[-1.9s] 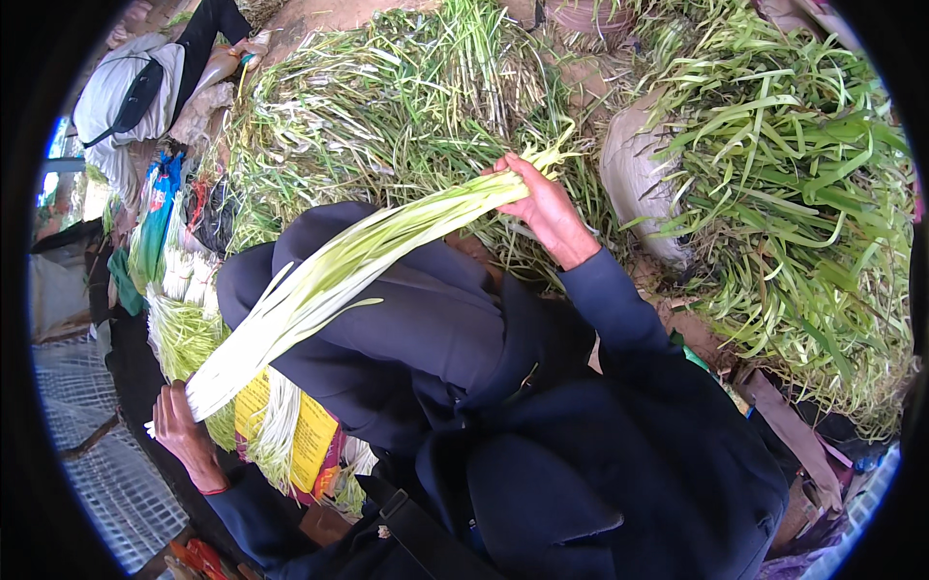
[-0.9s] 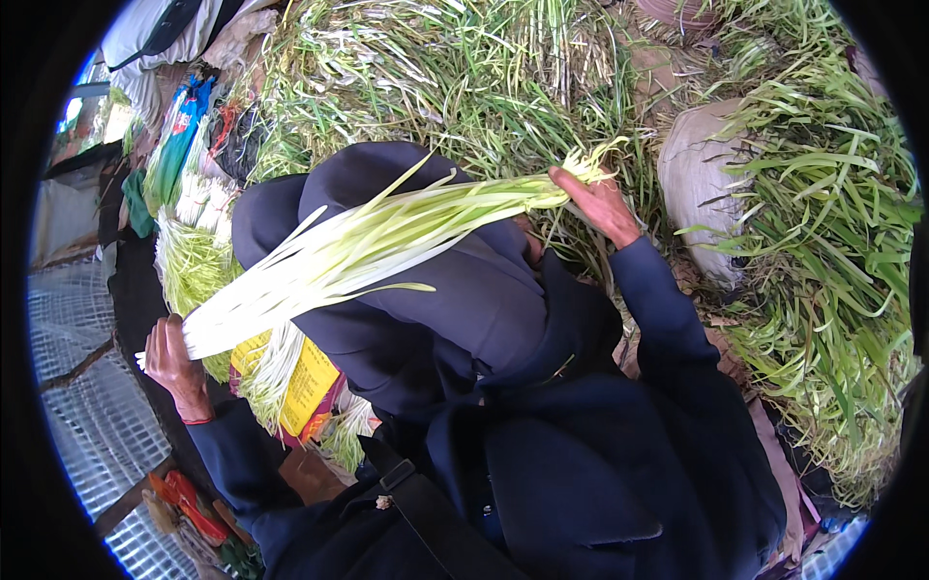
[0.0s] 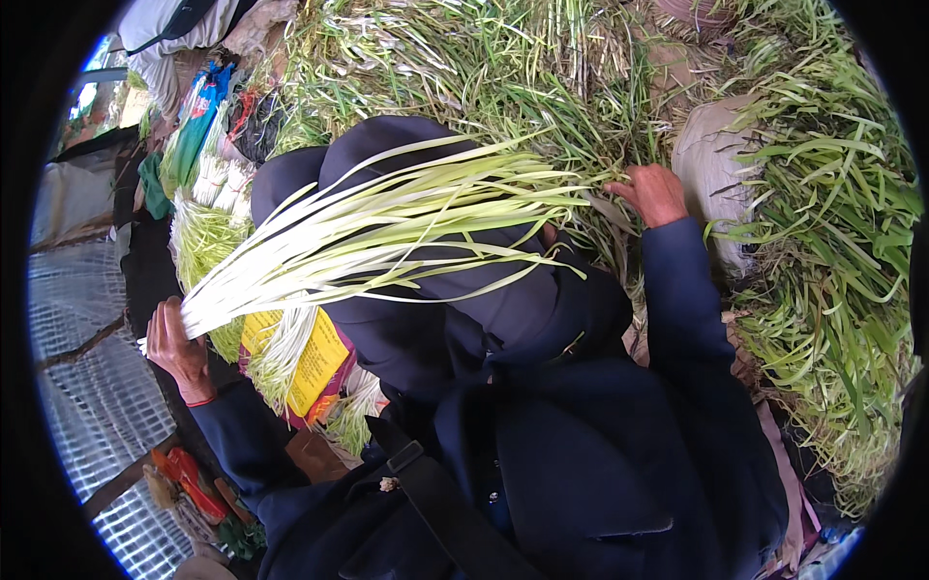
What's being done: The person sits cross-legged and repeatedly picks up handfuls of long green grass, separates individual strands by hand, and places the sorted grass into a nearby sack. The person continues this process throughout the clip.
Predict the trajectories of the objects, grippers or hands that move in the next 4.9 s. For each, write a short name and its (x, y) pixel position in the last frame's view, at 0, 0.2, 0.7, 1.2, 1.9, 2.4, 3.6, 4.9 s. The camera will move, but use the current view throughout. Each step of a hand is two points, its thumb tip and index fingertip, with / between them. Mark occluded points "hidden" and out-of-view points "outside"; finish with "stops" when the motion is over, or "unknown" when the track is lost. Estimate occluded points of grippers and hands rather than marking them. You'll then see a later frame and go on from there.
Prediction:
bunch of pale green-white grass: (363, 232) (365, 231) (349, 239) (334, 231) (369, 221) (367, 224) (343, 234) (354, 228)
left hand: (195, 304)/(174, 296) (196, 304)/(169, 290) (193, 316)/(169, 304) (183, 316)/(161, 308) (200, 299)/(183, 297) (197, 296)/(176, 296) (184, 275)/(170, 295) (173, 305)/(163, 305)
right hand: (619, 189)/(634, 185) (622, 206)/(637, 206) (521, 236)/(519, 211) (510, 213)/(509, 197) (604, 169)/(610, 173) (524, 226)/(523, 202) (501, 223)/(492, 204) (609, 245)/(612, 233)

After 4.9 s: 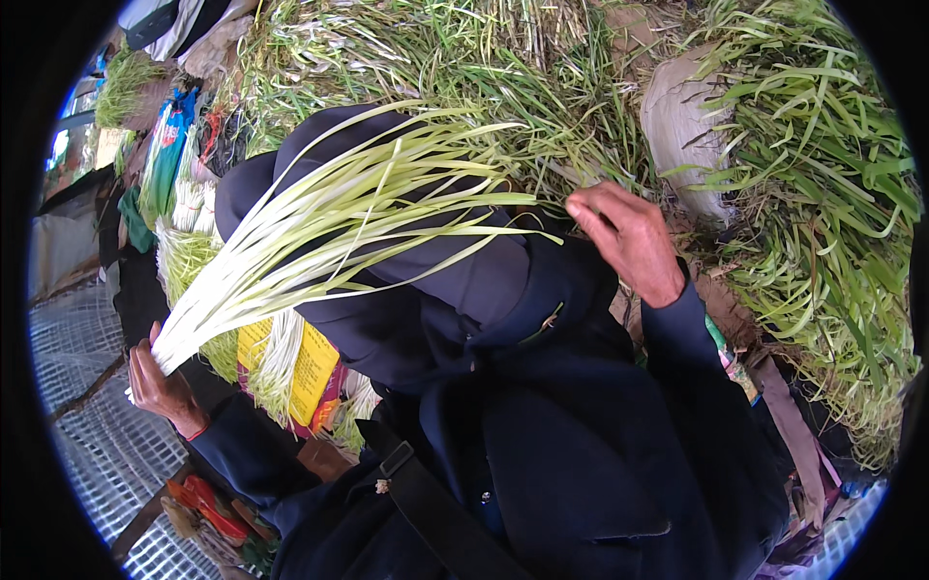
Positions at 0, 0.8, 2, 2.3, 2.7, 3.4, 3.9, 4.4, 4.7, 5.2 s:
bunch of pale green-white grass: (322, 229) (318, 231) (304, 251) (303, 249) (306, 249) (311, 245) (301, 250) (301, 246) (304, 248) (306, 253)
left hand: (158, 331)/(149, 332) (161, 334)/(151, 345) (151, 346)/(145, 351) (151, 346)/(145, 348) (155, 347)/(149, 338) (152, 352)/(147, 337) (153, 352)/(146, 343) (152, 353)/(145, 348) (152, 354)/(148, 352) (150, 360)/(146, 361)
right hand: (576, 209)/(579, 196) (554, 174)/(555, 173) (482, 248)/(477, 220) (475, 248)/(468, 226) (477, 223)/(483, 218) (545, 164)/(558, 163) (477, 191)/(461, 178) (483, 221)/(482, 207) (486, 210)/(482, 203) (527, 166)/(530, 141)

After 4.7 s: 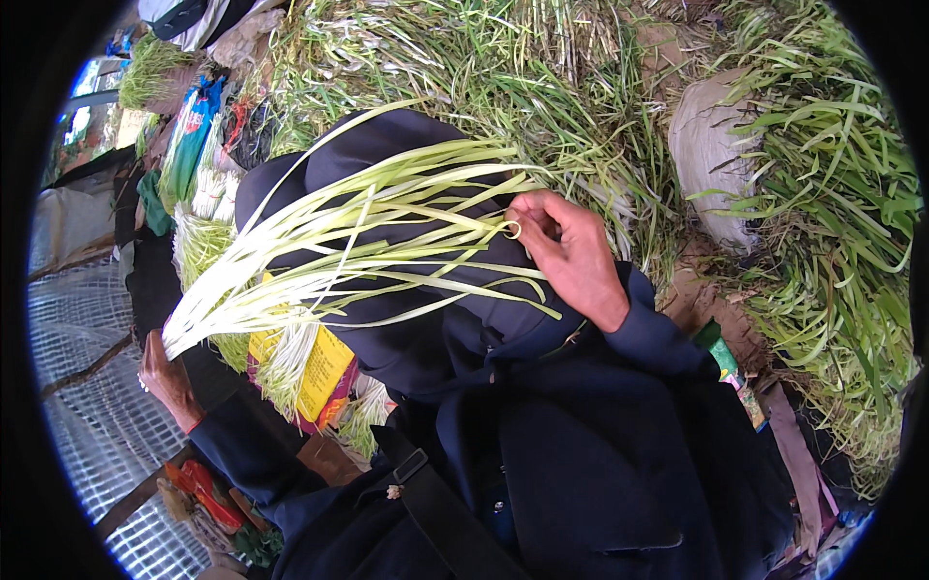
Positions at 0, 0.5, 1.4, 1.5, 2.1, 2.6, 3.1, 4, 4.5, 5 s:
bunch of pale green-white grass: (331, 246) (329, 251) (329, 259) (328, 260) (322, 264) (327, 269) (330, 272) (307, 268) (292, 265) (269, 240)
left hand: (164, 338)/(160, 336) (161, 344)/(157, 345) (163, 347)/(158, 347) (163, 346)/(158, 347) (162, 343)/(158, 347) (167, 336)/(163, 336) (164, 347)/(159, 349) (173, 361)/(168, 364) (173, 396)/(176, 391) (169, 379)/(180, 385)
right hand: (518, 223)/(514, 216) (563, 183)/(567, 158) (542, 184)/(551, 192) (534, 190)/(539, 181) (495, 208)/(493, 200) (508, 182)/(500, 188) (522, 157)/(533, 166) (401, 168)/(398, 152) (429, 121)/(428, 130) (535, 115)/(541, 123)

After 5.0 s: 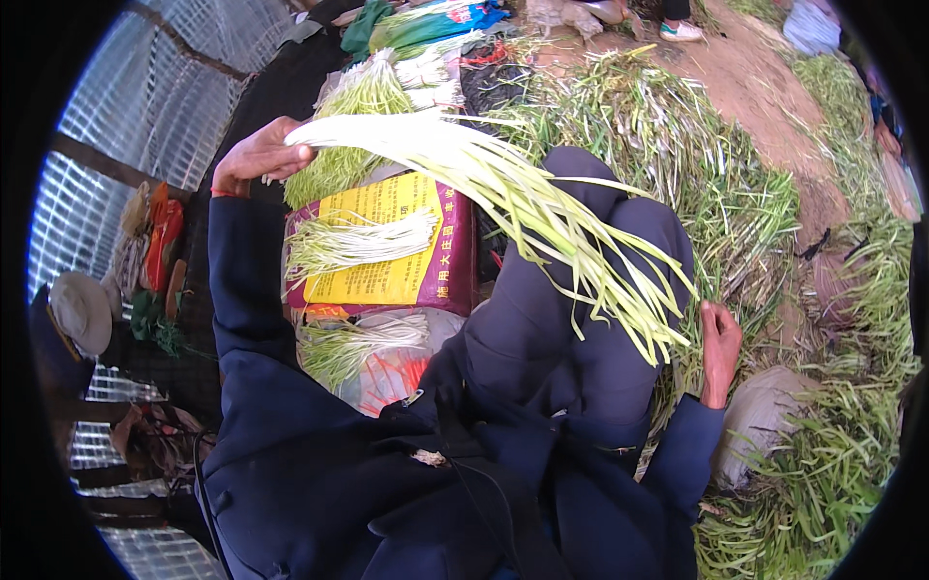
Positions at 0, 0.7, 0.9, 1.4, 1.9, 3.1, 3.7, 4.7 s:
bunch of pale green-white grass: (493, 177) (259, 164) (298, 172) (366, 228) (360, 230) stops
left hand: (310, 150)/(304, 165) (218, 115)/(236, 130) (251, 152)/(270, 156) (385, 217)/(398, 218) (380, 214)/(400, 215) (387, 219)/(379, 214) (427, 217)/(417, 212) (368, 236)/(361, 233)
right hand: (707, 305)/(702, 311) (702, 312)/(697, 311) (699, 320)/(699, 311) (702, 332)/(716, 320) (700, 336)/(719, 319) (703, 341)/(716, 334) (698, 342)/(708, 342) (450, 229)/(468, 242)

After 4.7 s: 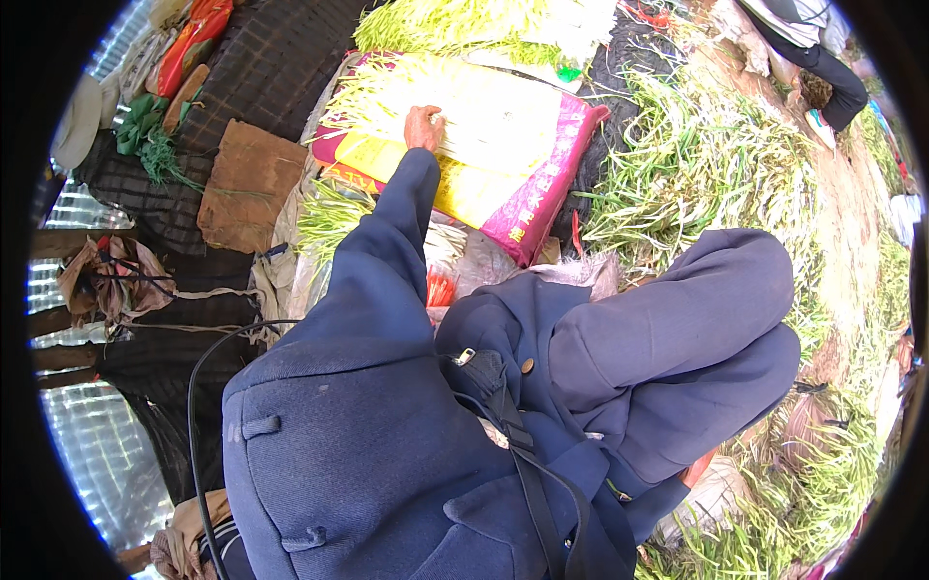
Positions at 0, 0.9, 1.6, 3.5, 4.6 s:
left hand: (443, 118)/(437, 110) (446, 118)/(434, 117) (426, 106)/(424, 105) (488, 152)/(490, 116) (542, 153)/(527, 119)
right hand: (753, 339)/(738, 344) (785, 311)/(747, 319) (824, 282)/(785, 293) (822, 306)/(783, 305) (833, 297)/(788, 303)

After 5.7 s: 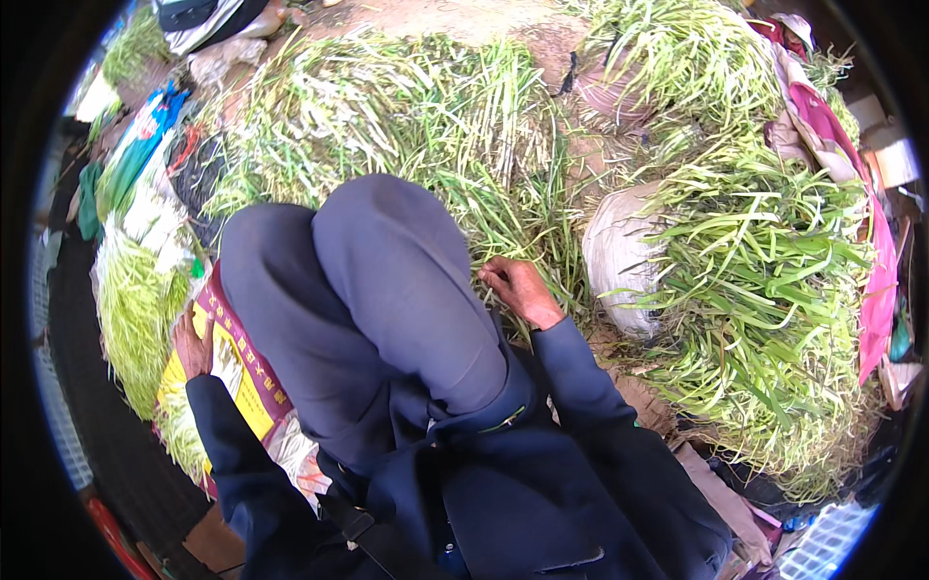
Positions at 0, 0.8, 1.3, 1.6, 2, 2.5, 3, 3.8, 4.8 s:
single long leafy grass stalk: hidden hidden (464, 108) (473, 119) (490, 113) (471, 146) (474, 178) (541, 159) (507, 172)
left hand: (210, 316)/(191, 302) (371, 180)/(369, 179) (385, 196)/(382, 193) (388, 190)/(387, 188) (396, 181)/(396, 181) (463, 185)/(476, 169) (456, 174)/(464, 161) (431, 173)/(436, 167) (423, 177)/(426, 175)
right hand: (484, 274)/(488, 274) (506, 153)/(523, 150) (459, 152)/(466, 143) (475, 154)/(486, 151) (505, 151)/(504, 153) (475, 198)/(481, 189) (480, 204)/(488, 180) (610, 174)/(575, 160) (509, 198)/(511, 179)

